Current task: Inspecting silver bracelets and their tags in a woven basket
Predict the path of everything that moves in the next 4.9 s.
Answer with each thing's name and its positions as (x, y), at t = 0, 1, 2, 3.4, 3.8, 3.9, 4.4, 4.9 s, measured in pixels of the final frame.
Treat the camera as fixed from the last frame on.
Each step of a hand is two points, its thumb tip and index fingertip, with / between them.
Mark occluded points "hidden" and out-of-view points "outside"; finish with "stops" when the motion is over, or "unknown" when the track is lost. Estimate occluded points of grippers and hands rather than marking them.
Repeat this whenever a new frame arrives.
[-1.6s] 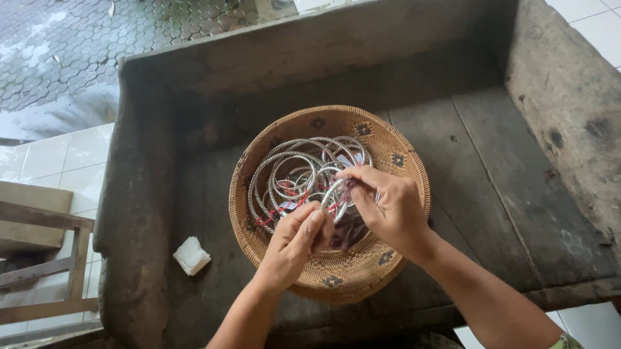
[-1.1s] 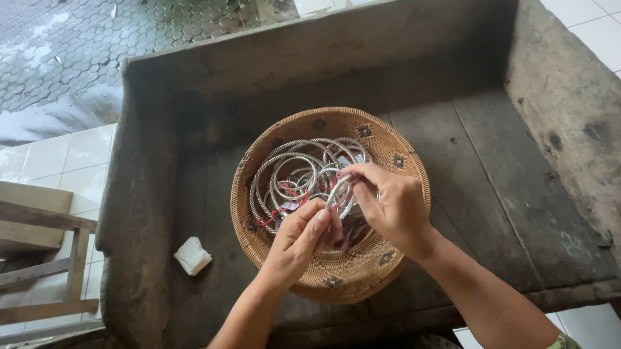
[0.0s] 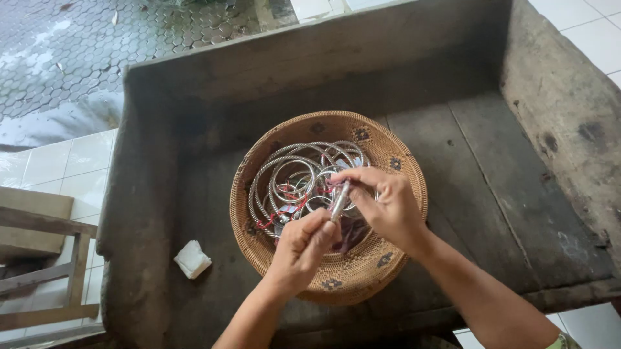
silver bangle with red string and tag: (341, 201) (331, 211) (337, 209) (308, 275) (329, 265) (335, 248) (339, 207) (347, 191)
small purple polishing cloth: (340, 181) hidden (342, 193) hidden (314, 319) (318, 303) (335, 233) (348, 177)
left hand: (333, 227)/(333, 244) (326, 217)/(330, 237) (324, 216)/(322, 244) (265, 305)/(274, 309) (275, 295)/(283, 311) (282, 270)/(294, 277) (329, 198)/(342, 214) (344, 215)/(347, 236)
right hand: (347, 189)/(332, 180) (330, 207)/(320, 192) (345, 195)/(332, 184) unknown

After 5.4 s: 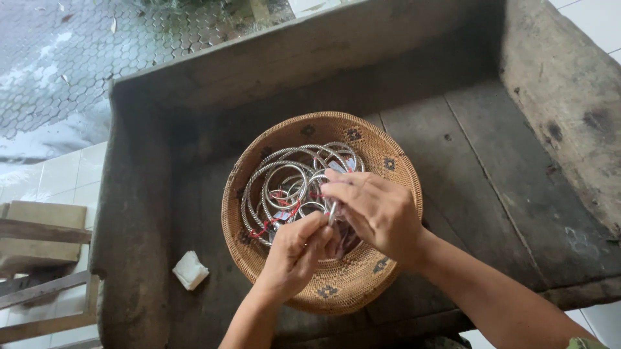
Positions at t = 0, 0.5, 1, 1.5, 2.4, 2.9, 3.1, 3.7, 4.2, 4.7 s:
silver bangle with red string and tag: (334, 212) (340, 196) (299, 207) (312, 210) (313, 207) (300, 211) (302, 212) (304, 207) (302, 213) (306, 216)
small purple polishing cloth: (340, 184) (343, 181) (314, 205) hidden hidden (313, 235) (314, 234) (317, 235) stops
left hand: (331, 230)/(331, 250) (326, 228)/(335, 235) (273, 206)/(287, 162) (310, 227)/(304, 177) (310, 227)/(302, 178) (297, 212)/(298, 176) (302, 213)/(296, 179) (293, 212)/(299, 174) (301, 217)/(297, 176) (312, 219)/(302, 189)
right hand: (338, 200)/(325, 187) (344, 184)/(329, 182) (320, 230)/(307, 219) (315, 248)/(308, 238) (317, 244)/(308, 232) (313, 246)/(303, 236) (311, 246)/(302, 237) (314, 243)/(304, 231) (312, 247)/(302, 236) (311, 240)/(301, 234)

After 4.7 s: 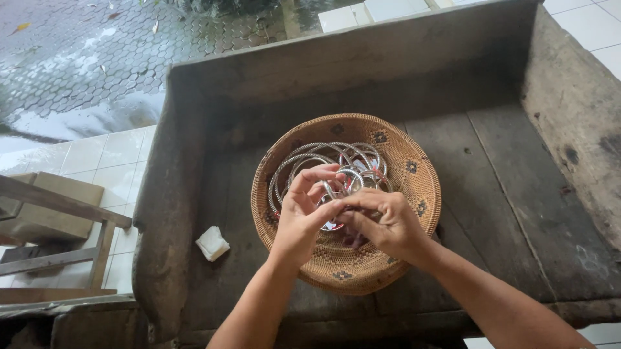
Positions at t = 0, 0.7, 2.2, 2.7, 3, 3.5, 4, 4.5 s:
silver bangle with red string and tag: (336, 198) (329, 196) (323, 194) (330, 194) stops
left hand: (341, 201)/(333, 175) (309, 179)/(338, 167) (300, 178)/(329, 163) (342, 199)/(332, 161) (324, 189)/(327, 157) (334, 197)/(328, 163) (311, 181)/(328, 159) (315, 181)/(330, 159)

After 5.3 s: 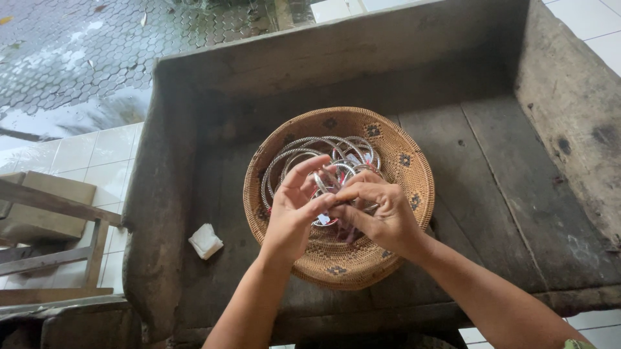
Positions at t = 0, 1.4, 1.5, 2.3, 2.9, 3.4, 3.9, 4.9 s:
silver bangle with red string and tag: (327, 190) (326, 191) (326, 194) (327, 193) (323, 191) (324, 194) (326, 192) (311, 196)
small purple polishing cloth: (340, 206) (335, 213) (334, 216) (337, 212) (333, 215) stops
left hand: (331, 194)/(325, 158) (316, 182)/(318, 164) (310, 179)/(320, 164) (307, 178)/(325, 161) (304, 176)/(321, 157) (303, 174)/(326, 162) (314, 182)/(318, 166) (291, 173)/(320, 161)
right hand: (332, 211)/(329, 202) (332, 218)/(327, 209) (331, 221)/(325, 212) (331, 219)/(325, 209) (331, 219)/(322, 209) (331, 220)/(325, 212) (334, 216)/(329, 210) (330, 220)/(322, 212)

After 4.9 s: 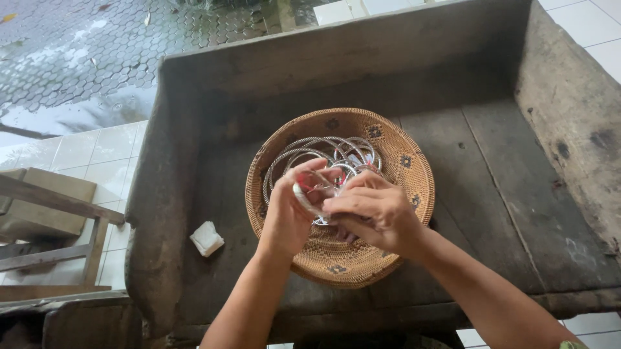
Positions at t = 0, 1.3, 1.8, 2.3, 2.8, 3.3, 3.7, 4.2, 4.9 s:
silver bangle with red string and tag: (314, 195) (324, 183) (328, 180) (333, 182) (352, 201) (346, 208) (349, 222) (349, 209) (344, 207)
small purple polishing cloth: (335, 217) (336, 210) (342, 205) (361, 168) (360, 190) (355, 193) (348, 199) (357, 187) (348, 190)
left hand: (294, 172)/(323, 161) (323, 192)/(321, 151) (331, 191)/(320, 145) (319, 188)/(323, 145) (366, 234)/(352, 167) (350, 224)/(355, 174) (347, 225)/(363, 203) (354, 239)/(350, 175) (353, 240)/(345, 174)
right hand: (333, 219)/(325, 211) (335, 219)/(327, 207) (340, 210)/(332, 200) (364, 176)/(364, 162) (349, 192)/(351, 181) (354, 189)/(359, 194) (355, 210)/(353, 213) (351, 188)/(357, 187) (343, 196)/(344, 191)

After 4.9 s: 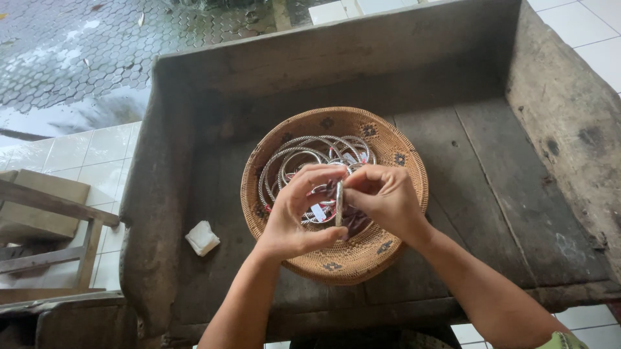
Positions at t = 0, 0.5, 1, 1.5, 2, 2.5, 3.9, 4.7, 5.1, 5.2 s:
silver bangle with red string and tag: (340, 205) (344, 204) (336, 206) (341, 187) (336, 200) (336, 204) (336, 225) (338, 206) (344, 198) (345, 200)
small purple polishing cloth: (343, 188) (345, 186) (347, 184) (354, 177) (343, 191) (342, 189) hidden (344, 189) (349, 181) (352, 180)
left hand: (348, 237)/(341, 172) (352, 240)/(348, 175) (328, 208)/(345, 171) (340, 207)/(335, 154) (358, 227)/(336, 164) (359, 240)/(340, 170) (331, 212)/(355, 216) (343, 238)/(343, 176) (353, 238)/(341, 161) (355, 237)/(345, 164)
right hand: (338, 194)/(340, 189) (341, 188)/(347, 190) (347, 187)/(353, 191) (351, 178)/(350, 167) (339, 192)/(338, 183) (338, 187)/(340, 183) (343, 219)/(343, 213) (346, 188)/(350, 186) (349, 182)/(352, 179) (349, 183)/(351, 179)

